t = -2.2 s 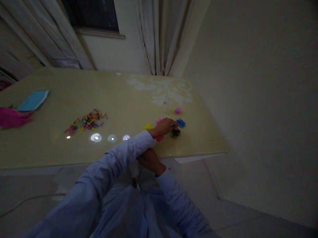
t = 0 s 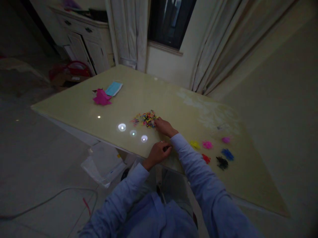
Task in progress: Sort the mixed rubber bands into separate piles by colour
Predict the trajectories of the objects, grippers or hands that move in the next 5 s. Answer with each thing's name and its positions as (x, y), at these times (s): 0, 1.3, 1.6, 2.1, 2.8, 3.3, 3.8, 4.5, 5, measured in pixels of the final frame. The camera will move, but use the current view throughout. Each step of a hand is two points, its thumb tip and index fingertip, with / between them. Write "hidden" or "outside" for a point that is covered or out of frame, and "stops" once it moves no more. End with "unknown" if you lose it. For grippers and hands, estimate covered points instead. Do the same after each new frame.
blue rubber band: hidden hidden hidden hidden (157, 121) (178, 129) (206, 152) (231, 160) (231, 154)
right hand: (156, 127)/(155, 125) (157, 125)/(156, 124) (157, 123)/(157, 124) (158, 124)/(156, 124) (158, 123)/(157, 123) (179, 132)/(177, 132) (209, 154)/(204, 153) (230, 160)/(228, 161) (230, 152)/(230, 155)

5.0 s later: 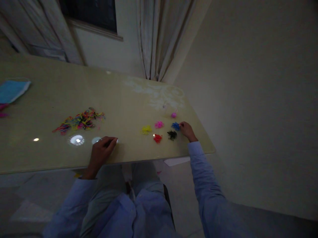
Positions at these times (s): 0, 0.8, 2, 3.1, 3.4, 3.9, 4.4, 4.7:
pink rubber band: hidden hidden hidden (63, 126) (57, 123) (127, 128) (159, 122) hidden
left hand: (117, 140)/(117, 141) (111, 138)/(113, 137) (56, 131)/(63, 127) (57, 128)/(63, 128) (53, 123)/(57, 125) (128, 128)/(125, 127) (158, 121)/(159, 121) (157, 121)/(159, 119)
right hand: (178, 124)/(179, 126) (142, 143)/(140, 142) (133, 142)/(134, 141) (133, 142)/(133, 141) (132, 142)/(132, 142) (133, 142)/(131, 142) (133, 145)/(130, 145) (133, 146)/(129, 145)

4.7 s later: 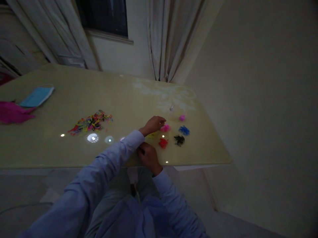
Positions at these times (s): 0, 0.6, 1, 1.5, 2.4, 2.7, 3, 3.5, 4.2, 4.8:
left hand: (163, 124)/(165, 122) (114, 143)/(117, 142) (117, 147)/(119, 147) (118, 147)/(120, 147) (117, 146)/(120, 147) (117, 146)/(120, 146) (117, 146)/(121, 145) (117, 146)/(120, 147) stops
right hand: (137, 149)/(134, 148) (119, 139)/(118, 136) (91, 131)/(93, 129) (90, 128)/(93, 127) (92, 127)/(95, 128) (93, 127)/(97, 128) (91, 124)/(94, 125) (87, 131)/(92, 131) (88, 129)/(90, 131) (91, 130)/(97, 132)

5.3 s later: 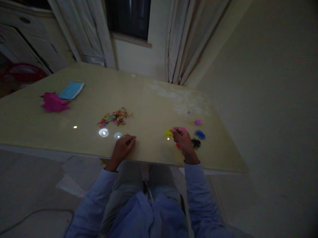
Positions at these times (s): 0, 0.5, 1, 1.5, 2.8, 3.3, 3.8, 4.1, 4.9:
yellow rubber band: (181, 156) (181, 156) (181, 156) (181, 156) (170, 132) hidden hidden hidden hidden
black rubber band: hidden hidden hidden hidden (132, 124) (181, 136) (199, 143) (197, 142) hidden
left hand: (135, 139)/(136, 139) (135, 138)/(136, 138) (131, 136)/(133, 136) (119, 126)/(120, 123) (133, 126)/(132, 125) (180, 138)/(180, 136) (198, 140)/(197, 142) (193, 140)/(195, 141) (144, 138)/(144, 138)
right hand: (171, 129)/(171, 132) (170, 131)/(169, 131) (156, 142)/(155, 145) (152, 145)/(150, 147) (171, 132)/(168, 131) (168, 153)/(165, 154) (165, 157)/(163, 156) (165, 158)/(163, 157) (168, 152)/(166, 152)

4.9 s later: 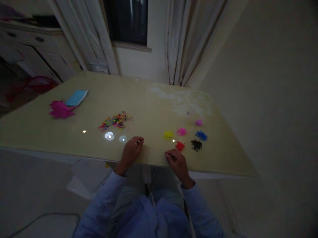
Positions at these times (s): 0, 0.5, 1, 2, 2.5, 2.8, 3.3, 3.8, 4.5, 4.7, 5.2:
pink rubber band: hidden hidden hidden hidden hidden (126, 124) (126, 126) (132, 123) (178, 136) (181, 137) (182, 133)
left hand: (142, 141)/(143, 141) (136, 145)/(137, 144) (136, 145)/(138, 145) (137, 145)/(138, 145) (137, 145)/(138, 146) (136, 145)/(138, 145) (125, 133)/(119, 127) (124, 126)/(125, 127) (138, 135)/(139, 133) (147, 141)/(148, 140) (146, 143)/(147, 143)
right hand: (167, 154)/(165, 155) (131, 128)/(129, 125) (123, 127)/(124, 126) (124, 125)/(125, 125) (126, 124)/(127, 124) (126, 125)/(127, 125) (127, 126)/(128, 128) (132, 122)/(134, 124) (183, 134)/(182, 138) (186, 137)/(184, 140) (184, 133)/(182, 134)

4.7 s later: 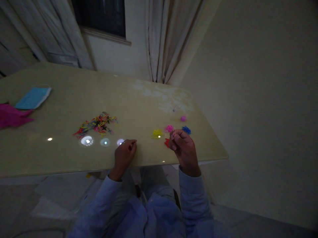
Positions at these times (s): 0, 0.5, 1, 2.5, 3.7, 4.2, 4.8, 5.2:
yellow rubber band: hidden hidden hidden (102, 128) (157, 132) hidden hidden hidden
left hand: (135, 143)/(136, 142) (135, 145)/(135, 144) (118, 140)/(118, 138) (102, 133)/(103, 133) (157, 133)/(157, 132) (152, 134)/(153, 132) (118, 158)/(119, 159) (120, 153)/(118, 158)
right hand: (175, 135)/(174, 138) (171, 130)/(169, 131) (164, 136)/(162, 136) (145, 149)/(144, 149) (146, 156)/(143, 157) (146, 156)/(143, 157) (108, 137)/(107, 133) (102, 132)/(105, 131)

